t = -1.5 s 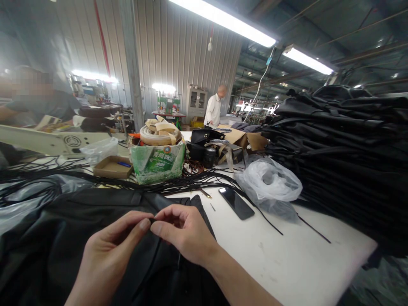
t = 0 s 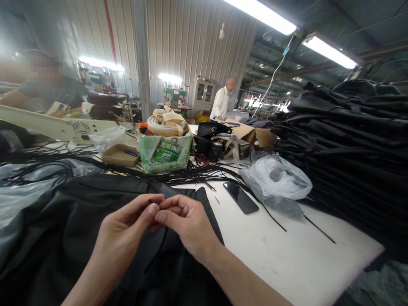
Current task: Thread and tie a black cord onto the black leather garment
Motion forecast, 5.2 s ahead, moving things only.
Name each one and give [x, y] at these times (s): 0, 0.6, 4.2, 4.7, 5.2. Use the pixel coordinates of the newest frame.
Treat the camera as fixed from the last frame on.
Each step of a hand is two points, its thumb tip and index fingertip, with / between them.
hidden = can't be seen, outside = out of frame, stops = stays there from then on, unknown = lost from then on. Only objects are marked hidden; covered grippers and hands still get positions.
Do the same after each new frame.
thin black cord: [157, 212] [136, 216] [130, 220] [128, 223] [127, 224]
left hand: [160, 203]/[159, 195] [118, 186]/[120, 191] unknown
right hand: [153, 215]/[156, 210] [143, 232]/[147, 224] [154, 249]/[145, 242] [154, 242]/[153, 242] unknown

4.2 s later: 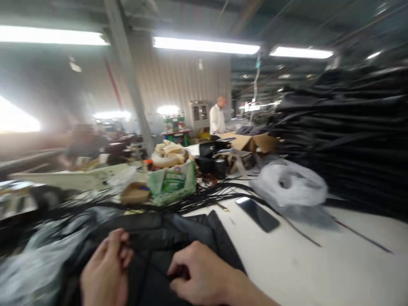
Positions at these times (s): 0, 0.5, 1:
right hand: [172, 291]/[163, 284] [172, 283]/[173, 283] unknown

